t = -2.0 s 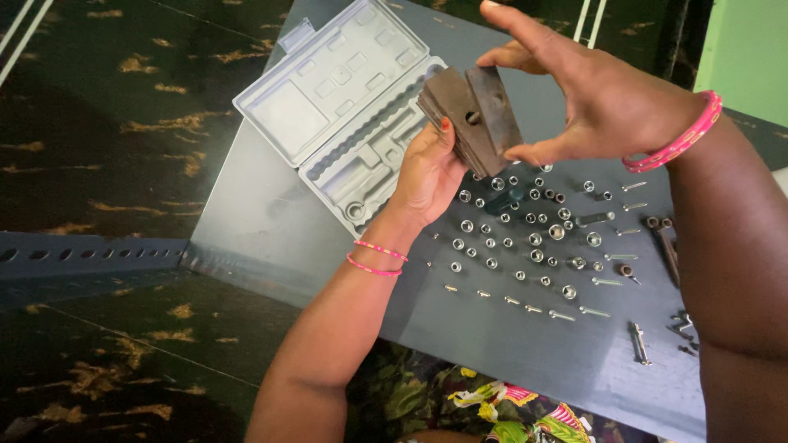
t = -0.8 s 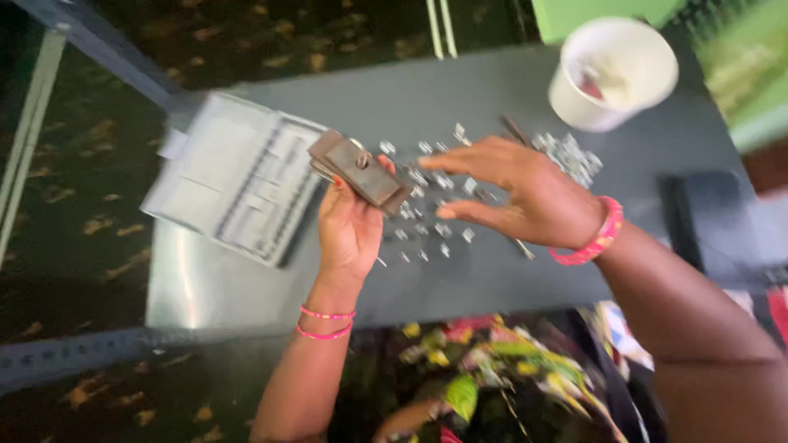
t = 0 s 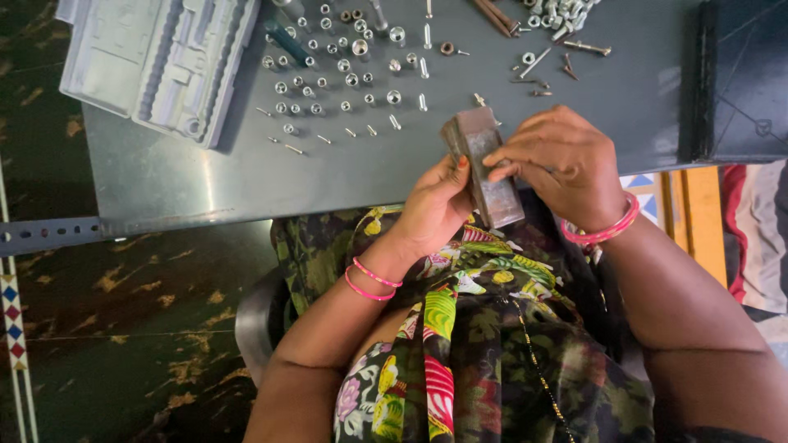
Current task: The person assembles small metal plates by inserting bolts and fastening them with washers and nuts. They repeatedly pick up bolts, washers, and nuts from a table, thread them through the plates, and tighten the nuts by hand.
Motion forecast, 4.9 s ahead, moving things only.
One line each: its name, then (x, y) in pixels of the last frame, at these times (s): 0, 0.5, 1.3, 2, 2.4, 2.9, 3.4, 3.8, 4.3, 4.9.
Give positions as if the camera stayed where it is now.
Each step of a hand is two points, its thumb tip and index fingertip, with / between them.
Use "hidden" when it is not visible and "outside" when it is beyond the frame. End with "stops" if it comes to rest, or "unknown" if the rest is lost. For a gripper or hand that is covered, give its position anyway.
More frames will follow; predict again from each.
stack of rusty metal plates with center bolt: (484, 167) (508, 188) (499, 196) (494, 195) (496, 195) (495, 193) (492, 193) (489, 192) (490, 191) (496, 187)
left hand: (461, 162)/(486, 157) (517, 268)/(483, 170) (491, 220)/(485, 176) (487, 224)/(486, 172) (478, 222)/(478, 163) (484, 230)/(474, 162) (479, 218)/(471, 171) (478, 217)/(470, 170) (472, 218)/(463, 164) (474, 215)/(467, 171)
right hand: (512, 165)/(495, 152) (523, 192)/(513, 178) (503, 204)/(504, 182) (509, 232)/(505, 168) (515, 218)/(504, 170) (513, 221)/(501, 166) (518, 217)/(506, 169) (514, 216)/(504, 165) (522, 211)/(510, 163) (530, 209)/(519, 157)

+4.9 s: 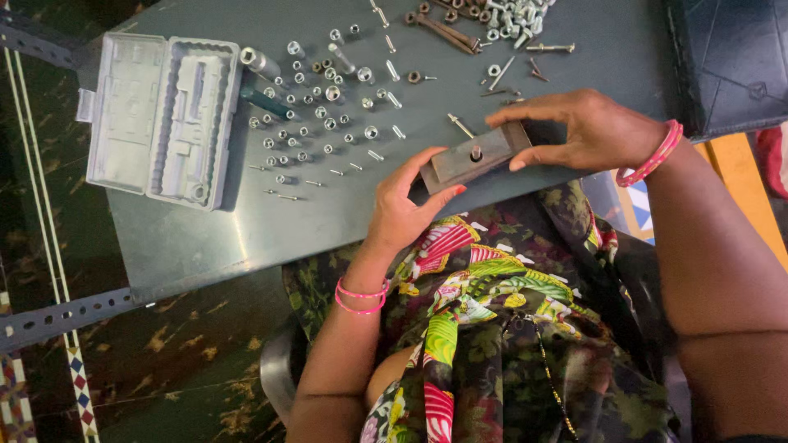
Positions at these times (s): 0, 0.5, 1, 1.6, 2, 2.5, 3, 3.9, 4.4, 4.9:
left hand: (461, 191)/(441, 148) (444, 201)/(421, 143) (446, 204)/(420, 144) (452, 201)/(423, 144) (450, 194)/(421, 142) (448, 193)/(425, 155) (448, 195)/(424, 157) (450, 194)/(423, 155) (457, 194)/(433, 154) (463, 198)/(443, 155)
right hand: (516, 174)/(492, 121) (519, 175)/(492, 125) (517, 177)/(493, 124) (506, 172)/(486, 117) (507, 170)/(491, 123) (511, 183)/(485, 127) (509, 180)/(488, 129) (511, 182)/(488, 132) (497, 182)/(478, 140) (499, 188)/(478, 142)

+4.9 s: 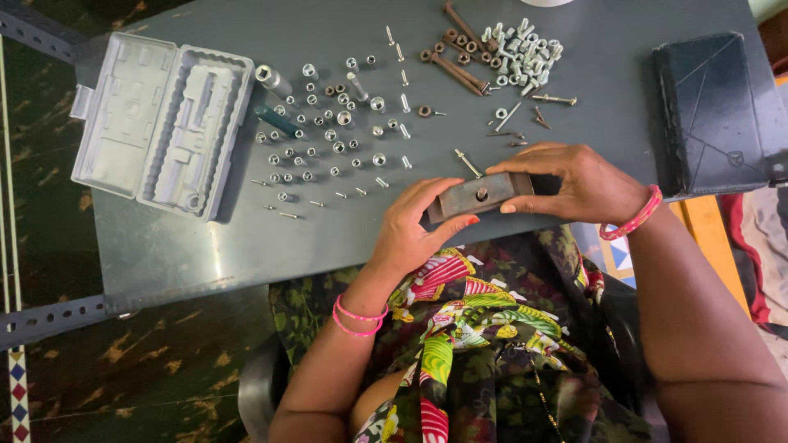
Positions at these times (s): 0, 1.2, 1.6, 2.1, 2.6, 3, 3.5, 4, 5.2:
small metal hex nut: hidden hidden hidden hidden (502, 59) (487, 197) (486, 196) (490, 196) (491, 201)
left hand: (475, 221)/(458, 180) (481, 226)/(466, 181) (483, 226)/(467, 181) (483, 228)/(468, 183) (485, 226)/(470, 181) (484, 228)/(469, 183) (482, 228)/(466, 182) (492, 228)/(470, 177) (491, 217)/(485, 189)
right hand: (509, 215)/(491, 170) (502, 63)/(500, 46) (497, 58)/(503, 48) (514, 67)/(514, 59) (502, 71)/(504, 57) (508, 213)/(488, 189) (499, 207)/(487, 184) (500, 203)/(494, 183) (507, 200)/(475, 189)

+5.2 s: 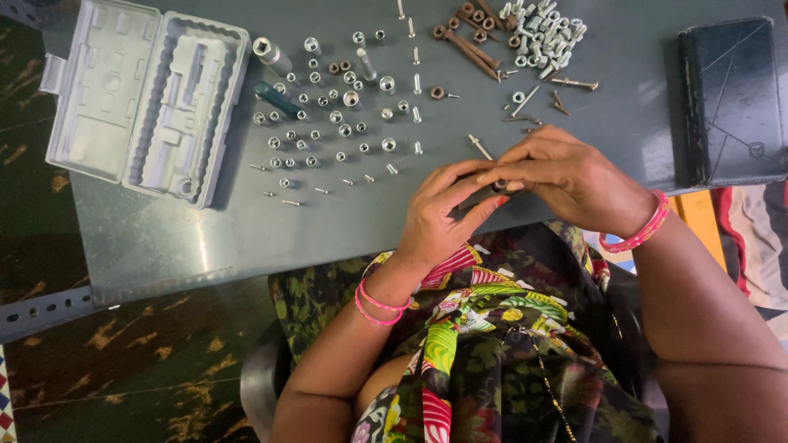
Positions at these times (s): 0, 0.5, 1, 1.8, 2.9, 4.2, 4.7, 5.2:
small metal hex nut: (500, 186) (498, 185) (499, 182) (500, 185) (499, 186) (500, 187) (499, 187) (507, 211)
left hand: (499, 203)/(495, 174) (499, 202)/(496, 170) (497, 203)/(495, 174) (497, 204)/(492, 180) (495, 207)/(495, 179) (496, 208)/(497, 177) (496, 209)/(497, 182) (499, 221)/(508, 199)
right hand: (515, 185)/(485, 173) (516, 182)/(483, 173) (504, 194)/(501, 171) (509, 207)/(485, 180) (503, 217)/(499, 163) (509, 207)/(489, 180) (510, 222)/(515, 182) (510, 232)/(502, 170)

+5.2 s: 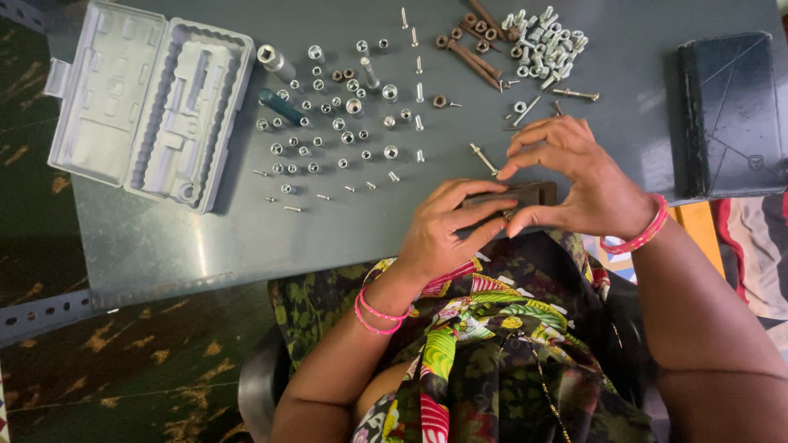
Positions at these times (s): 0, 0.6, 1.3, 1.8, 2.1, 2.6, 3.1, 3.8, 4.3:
small metal hex nut: (508, 215) (507, 191) (503, 191) stops
left hand: (501, 225)/(509, 203) (494, 220)/(487, 167) stops
right hand: (511, 236)/(504, 174) (504, 215)/(500, 184) (512, 226)/(497, 169) (516, 218)/(505, 182) (549, 207)/(512, 185) (585, 126)/(555, 173) (563, 177)/(521, 171) (554, 181)/(516, 186) (555, 153)/(513, 172)

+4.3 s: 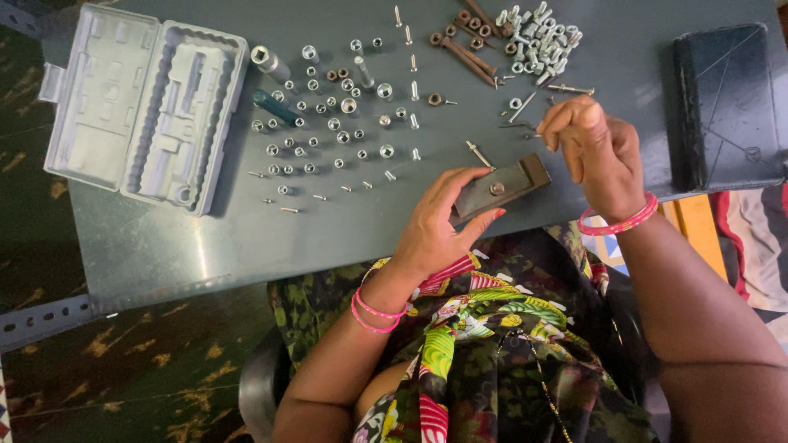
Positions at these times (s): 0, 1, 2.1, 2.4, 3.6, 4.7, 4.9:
right hand: (550, 150)/(510, 170) (551, 137)/(541, 176) (518, 197)/(497, 176) (498, 204)/(486, 185) (529, 176)/(522, 136) (517, 54)/(524, 41) (514, 52)/(522, 42)

